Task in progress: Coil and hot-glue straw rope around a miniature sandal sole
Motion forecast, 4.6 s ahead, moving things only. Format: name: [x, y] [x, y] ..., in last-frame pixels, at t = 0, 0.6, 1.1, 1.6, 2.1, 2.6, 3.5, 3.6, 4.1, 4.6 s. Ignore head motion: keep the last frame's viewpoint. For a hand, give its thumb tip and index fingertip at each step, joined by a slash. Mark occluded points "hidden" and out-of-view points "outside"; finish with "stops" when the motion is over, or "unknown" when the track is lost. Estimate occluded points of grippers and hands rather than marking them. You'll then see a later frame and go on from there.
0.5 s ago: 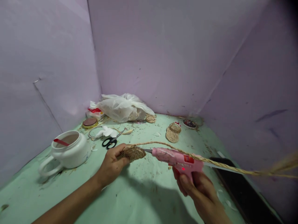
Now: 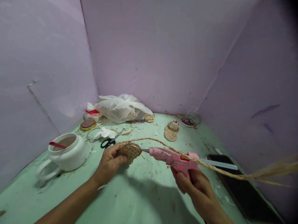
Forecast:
woven straw sandal sole: [130, 152] [128, 152] [132, 156] [133, 156] [134, 164] stops
pink hot glue gun: [176, 160] [175, 160] [178, 150] stops
twisted straw rope: [191, 158] [191, 154] [188, 153] [154, 144] [149, 170] [144, 186] [146, 178] [146, 177] [145, 171] [143, 167]
left hand: [129, 157]/[133, 147] [128, 157]/[131, 144] [131, 161]/[134, 153] [130, 162]/[135, 157] [122, 164]/[135, 163] [133, 168]/[139, 160] [134, 171]/[139, 163] stops
right hand: [177, 171]/[173, 177] [176, 171]/[173, 178] [176, 147]/[178, 155] [160, 151]/[149, 141] [155, 169]/[149, 171] [148, 188]/[145, 190] [152, 176]/[148, 182] [153, 175]/[148, 180] [149, 167]/[146, 170] [144, 165]/[144, 167]

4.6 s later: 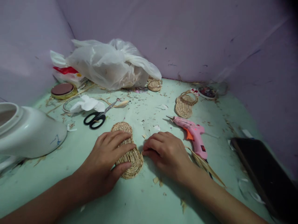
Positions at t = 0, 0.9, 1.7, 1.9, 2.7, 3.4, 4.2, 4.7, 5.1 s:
woven straw sandal sole: [127, 151] [127, 150] [127, 150] [127, 151] [124, 153] [121, 159] [124, 155] [126, 152] [129, 149]
twisted straw rope: [143, 152] [150, 157] [143, 153] [142, 153] [144, 133] [145, 134] [147, 134] [149, 130] [149, 130]
left hand: [128, 160]/[136, 147] [127, 160]/[136, 148] [127, 160]/[136, 148] [127, 160]/[137, 148] [121, 180]/[135, 154] [117, 156]/[126, 150] [116, 140]/[121, 136] [116, 156]/[119, 141] [133, 182]/[126, 144]
right hand: [145, 150]/[144, 152] [155, 154]/[154, 157] [147, 150]/[145, 152] [146, 150]/[143, 152] [130, 179]/[136, 157] [139, 167]/[138, 155] [145, 159]/[138, 156] [147, 161]/[140, 157] [148, 158]/[143, 153]

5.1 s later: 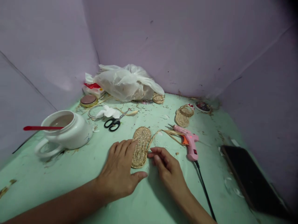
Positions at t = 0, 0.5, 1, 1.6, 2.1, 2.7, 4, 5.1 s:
woven straw sandal sole: [140, 147] [141, 147] [141, 146] [140, 145] [141, 148] [149, 151] [138, 151] [141, 133]
twisted straw rope: [156, 134] [156, 135] [157, 134] [157, 134] [161, 138] [171, 140] [158, 152] [155, 151]
left hand: [143, 172]/[138, 143] [137, 164]/[138, 143] [137, 162]/[138, 143] [135, 147]/[132, 138] [141, 142]/[135, 138] [149, 150]/[140, 142] [144, 155]/[143, 143] [165, 166]/[160, 169]
right hand: [155, 154]/[150, 151] [152, 158]/[147, 154] [151, 160]/[147, 157] [151, 159]/[147, 158] [151, 158]/[152, 155] [158, 157]/[156, 147] [248, 139]/[260, 138] [159, 207]/[158, 206]

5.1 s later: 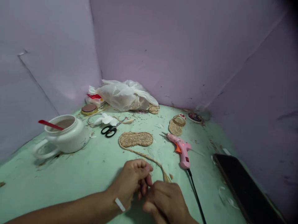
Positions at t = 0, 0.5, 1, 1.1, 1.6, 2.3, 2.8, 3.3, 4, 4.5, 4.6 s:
twisted straw rope: [150, 159] [150, 159] [150, 159] [155, 161] [153, 162] [152, 163] [159, 175] [152, 170] [145, 163] [142, 164] [141, 162]
left hand: [154, 168]/[151, 172] [154, 168]/[152, 173] [143, 154]/[141, 158] [148, 154]/[148, 156] [152, 150]/[149, 155] [149, 164]/[145, 173] [155, 175]/[162, 179] unknown

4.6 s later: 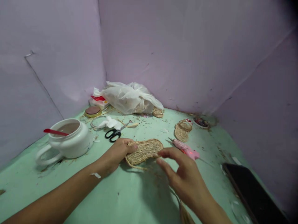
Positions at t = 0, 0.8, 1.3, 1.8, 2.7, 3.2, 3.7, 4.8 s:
woven straw sandal sole: [144, 152] [149, 157] [150, 157] [142, 167] [140, 171] [139, 170] [139, 172] [140, 169]
twisted straw rope: [146, 169] [154, 168] [160, 163] [155, 169] [157, 173] [161, 167] [160, 169] [160, 166]
left hand: [142, 148]/[138, 150] [147, 156]/[143, 155] [147, 158]/[143, 155] [138, 174]/[150, 161] [146, 178]/[146, 177] [146, 176]/[143, 174] [145, 178]/[145, 177] [147, 174]/[145, 172]
right hand: [158, 159]/[156, 154] [153, 168]/[153, 170] [161, 162]/[164, 156] [154, 168]/[157, 153] [160, 170]/[164, 170] [165, 166]/[163, 163] [167, 165]/[163, 160] [174, 160]/[167, 148]

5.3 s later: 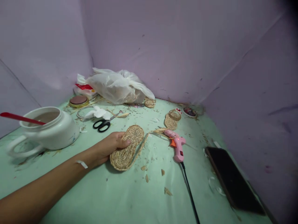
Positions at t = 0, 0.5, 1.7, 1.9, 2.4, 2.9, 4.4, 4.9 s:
woven straw sandal sole: [128, 147] [129, 155] [142, 155] [141, 161] [147, 178] [151, 173] [136, 118] [137, 133]
twisted straw rope: [146, 137] [152, 139] [160, 138] [160, 146] [164, 142] hidden [133, 141] [149, 150]
left hand: [135, 143]/[134, 140] [135, 142]/[131, 150] [140, 139]/[135, 145] [140, 144]/[137, 149] [151, 158]/[145, 162] [146, 151]/[145, 146] [119, 127]/[115, 128] [129, 149]/[128, 145]

